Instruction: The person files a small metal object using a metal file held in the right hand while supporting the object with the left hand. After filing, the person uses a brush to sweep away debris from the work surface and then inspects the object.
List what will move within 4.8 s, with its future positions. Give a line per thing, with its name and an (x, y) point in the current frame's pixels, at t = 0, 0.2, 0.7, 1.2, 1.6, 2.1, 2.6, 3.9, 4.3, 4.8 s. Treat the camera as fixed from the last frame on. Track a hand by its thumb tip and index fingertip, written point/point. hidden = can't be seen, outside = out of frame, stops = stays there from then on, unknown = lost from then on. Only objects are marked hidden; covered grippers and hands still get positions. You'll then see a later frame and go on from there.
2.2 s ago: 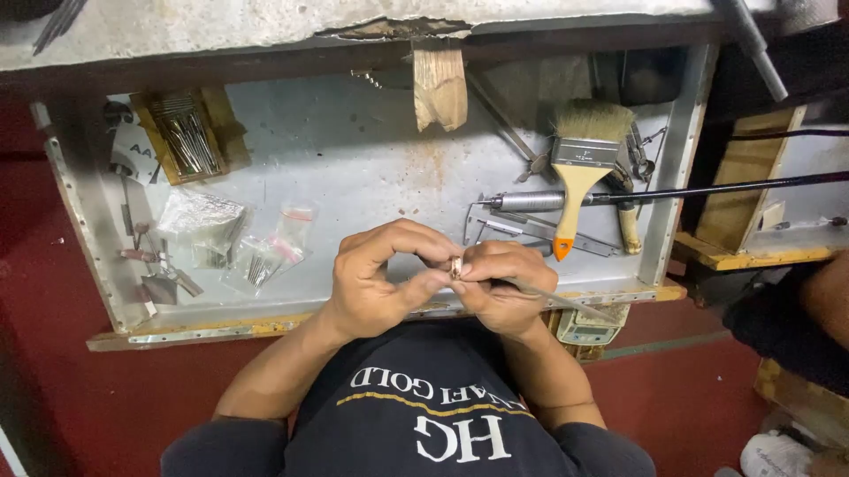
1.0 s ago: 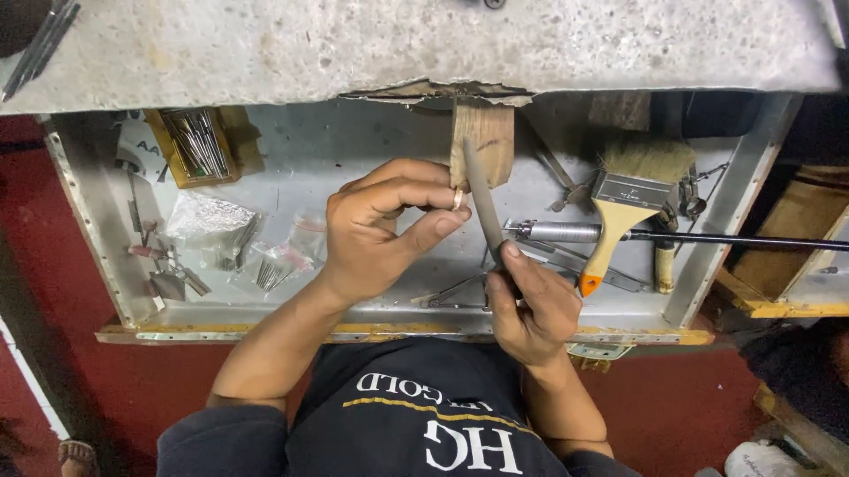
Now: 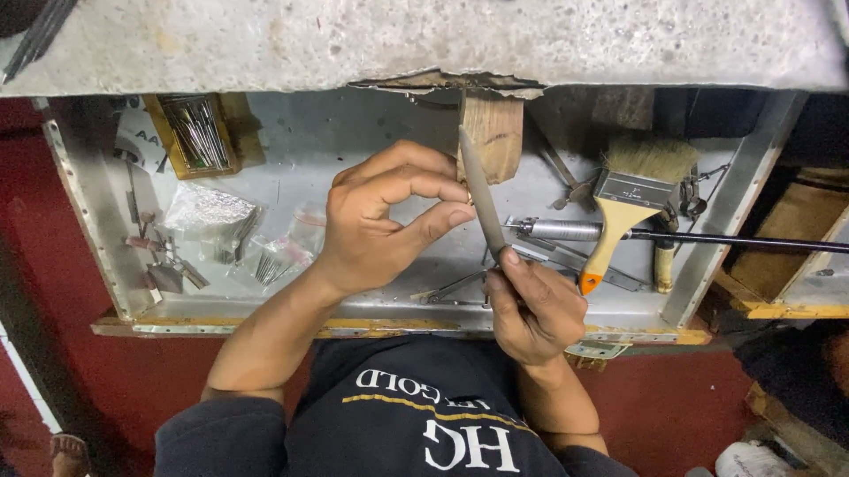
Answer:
small gold ring: (470, 199) (470, 200) (467, 199) (469, 199) (470, 193) (470, 200) (470, 199) (467, 194) (498, 277) (499, 313)
pointed metal hand file: (483, 196) (484, 203) (478, 185) (478, 187) (514, 234) (486, 217) (485, 213) (551, 241) (559, 214) (572, 275)
left hand: (470, 208)/(471, 197) (470, 206)/(470, 198) (468, 207)/(467, 198) (468, 205)/(471, 198) (471, 206)/(470, 196) (468, 206)/(467, 198) (468, 207)/(468, 199) (465, 208)/(465, 200) (490, 285)/(498, 275) (494, 336)/(504, 316)
right hand: (494, 268)/(501, 248) (494, 274)/(500, 257) (493, 261)/(497, 245) (494, 264)/(499, 248) (515, 284)/(520, 271) (504, 279)/(506, 263) (500, 277)/(504, 261) (541, 290)/(551, 278) (513, 286)/(528, 245) (484, 319)/(497, 307)

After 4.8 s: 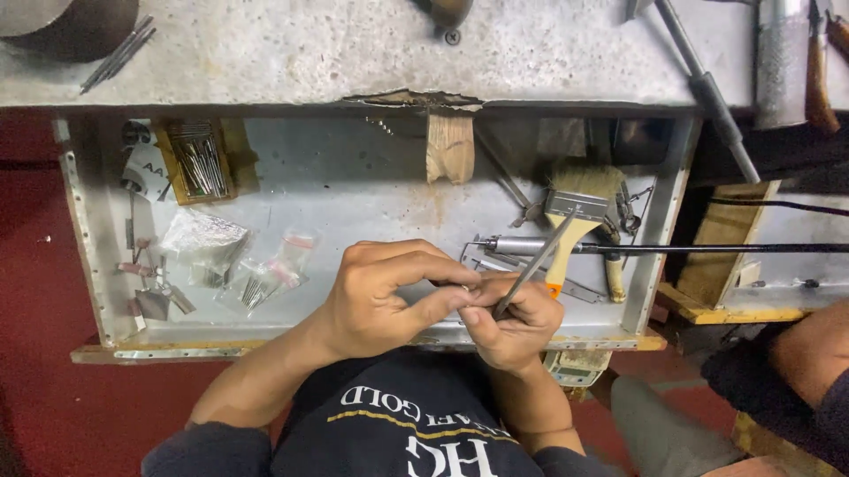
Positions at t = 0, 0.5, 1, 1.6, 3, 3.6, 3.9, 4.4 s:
small gold ring: (474, 291) (474, 301) (480, 305) (485, 307) (482, 304) (474, 296) (448, 233) (433, 182)
pointed metal hand file: (533, 265) (553, 267) (572, 239) (569, 234) (569, 232) (574, 238) (500, 203) (456, 225)
left hand: (468, 291)/(475, 276) (469, 295)/(479, 285) (478, 315)/(482, 300) (487, 320)/(487, 308) (486, 316)/(487, 301) (471, 304)/(467, 279) (446, 237)/(441, 224) (431, 181)/(429, 171)
right hand: (462, 308)/(473, 301) (469, 311)/(484, 305) (487, 299)/(494, 292) (488, 294)/(491, 284) (487, 295)/(489, 285) (478, 301)/(489, 290) (481, 272)/(485, 250) (481, 289)/(480, 273)

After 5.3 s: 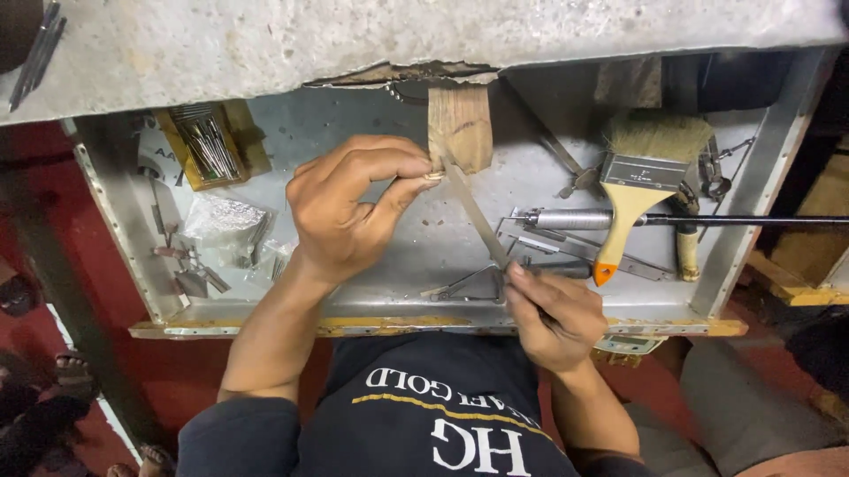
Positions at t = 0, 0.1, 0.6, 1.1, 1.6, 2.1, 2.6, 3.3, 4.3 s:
pointed metal hand file: (476, 216) (456, 188) (460, 199) (452, 177) (478, 215) (455, 180) (468, 201) (473, 194) (461, 178)
left hand: (432, 167)/(429, 163) (430, 164)/(427, 160) (426, 178)/(415, 159) (437, 170)/(419, 164) (448, 172)/(431, 166) stops
right hand: (510, 284)/(502, 269) (500, 270)/(489, 251) (497, 273)/(493, 254) (495, 257)/(499, 242) (504, 281)/(512, 265) (501, 258)/(505, 244) (501, 262)/(512, 251) (511, 267)/(505, 250) (509, 258)/(502, 242)

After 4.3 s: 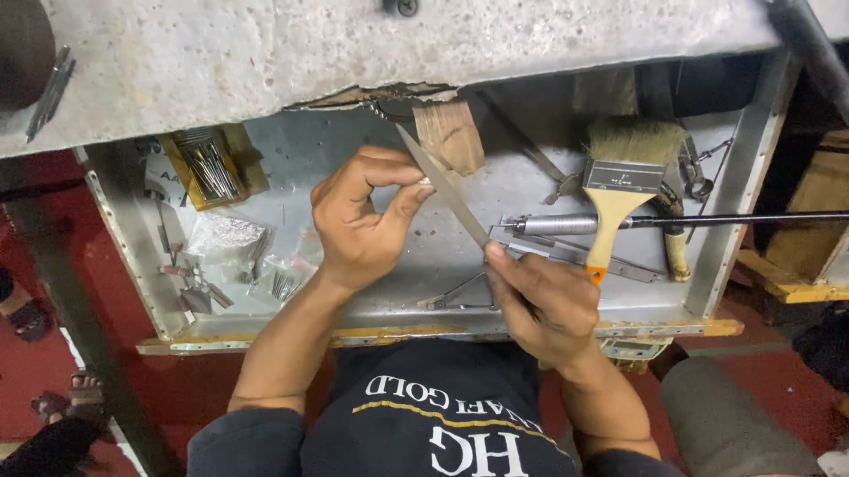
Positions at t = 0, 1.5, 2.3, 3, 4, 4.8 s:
pointed metal hand file: (444, 188) (440, 183) (448, 191) (465, 213) (462, 220) (471, 221)
right hand: (495, 262)/(486, 247) (508, 259)/(486, 248) (510, 259)/(490, 247) (492, 274)/(491, 260) (489, 283)/(484, 271) (501, 284)/(496, 272)

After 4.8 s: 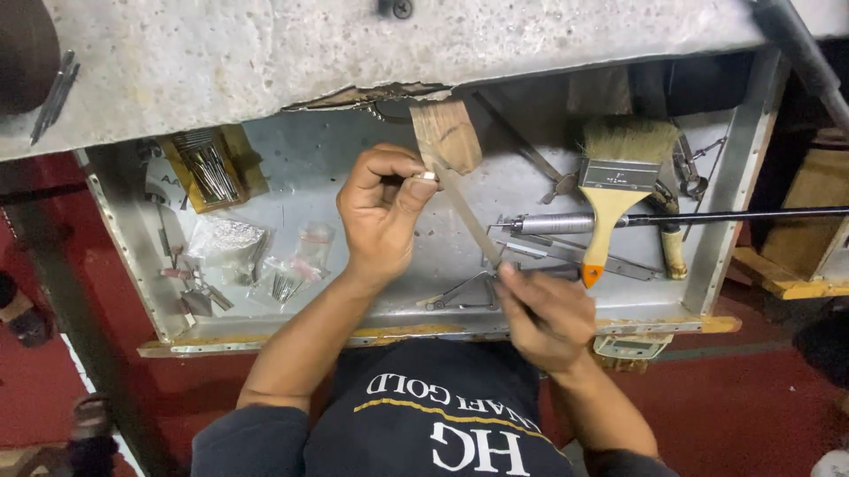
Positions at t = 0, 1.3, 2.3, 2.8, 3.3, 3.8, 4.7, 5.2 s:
small gold ring: (427, 176) (427, 179) (419, 175) (426, 178) (424, 180) (415, 178) (417, 177) (430, 194)
pointed metal hand file: (470, 217) (459, 207) (444, 184) (468, 221) (461, 219) (432, 182) (436, 181) (442, 243)
left hand: (424, 175)/(417, 173) (431, 175)/(421, 169) (421, 168)/(413, 169) (427, 175)/(422, 173) (424, 173)/(417, 171) (419, 172)/(412, 173) (423, 173)/(413, 171) (457, 271)/(453, 243)
right hand: (500, 280)/(496, 267) (490, 267)/(483, 253) (514, 260)/(495, 245) (500, 282)/(495, 271) (492, 274)/(485, 259) (503, 259)/(483, 244) (514, 254)/(491, 243) (474, 270)/(469, 252)

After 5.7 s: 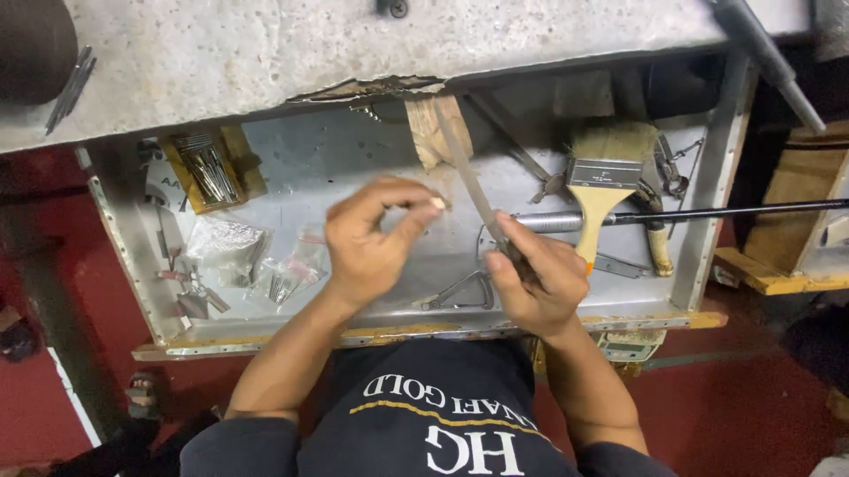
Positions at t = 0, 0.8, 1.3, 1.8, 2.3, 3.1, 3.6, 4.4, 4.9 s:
small gold ring: (438, 203) (429, 171) stops
pointed metal hand file: (468, 176) (459, 207) (434, 176) (467, 212) (454, 198) (444, 173) (444, 173) (460, 195) (438, 177)
left hand: (441, 205)/(436, 193) (428, 166)/(422, 163) stops
right hand: (494, 248)/(496, 220) (488, 264)/(483, 248) (489, 238)/(475, 226) (496, 269)/(494, 256) (486, 256)/(479, 238) (485, 243)/(471, 229) (487, 241)/(475, 228) (495, 261)/(496, 244) (497, 247)/(482, 233)

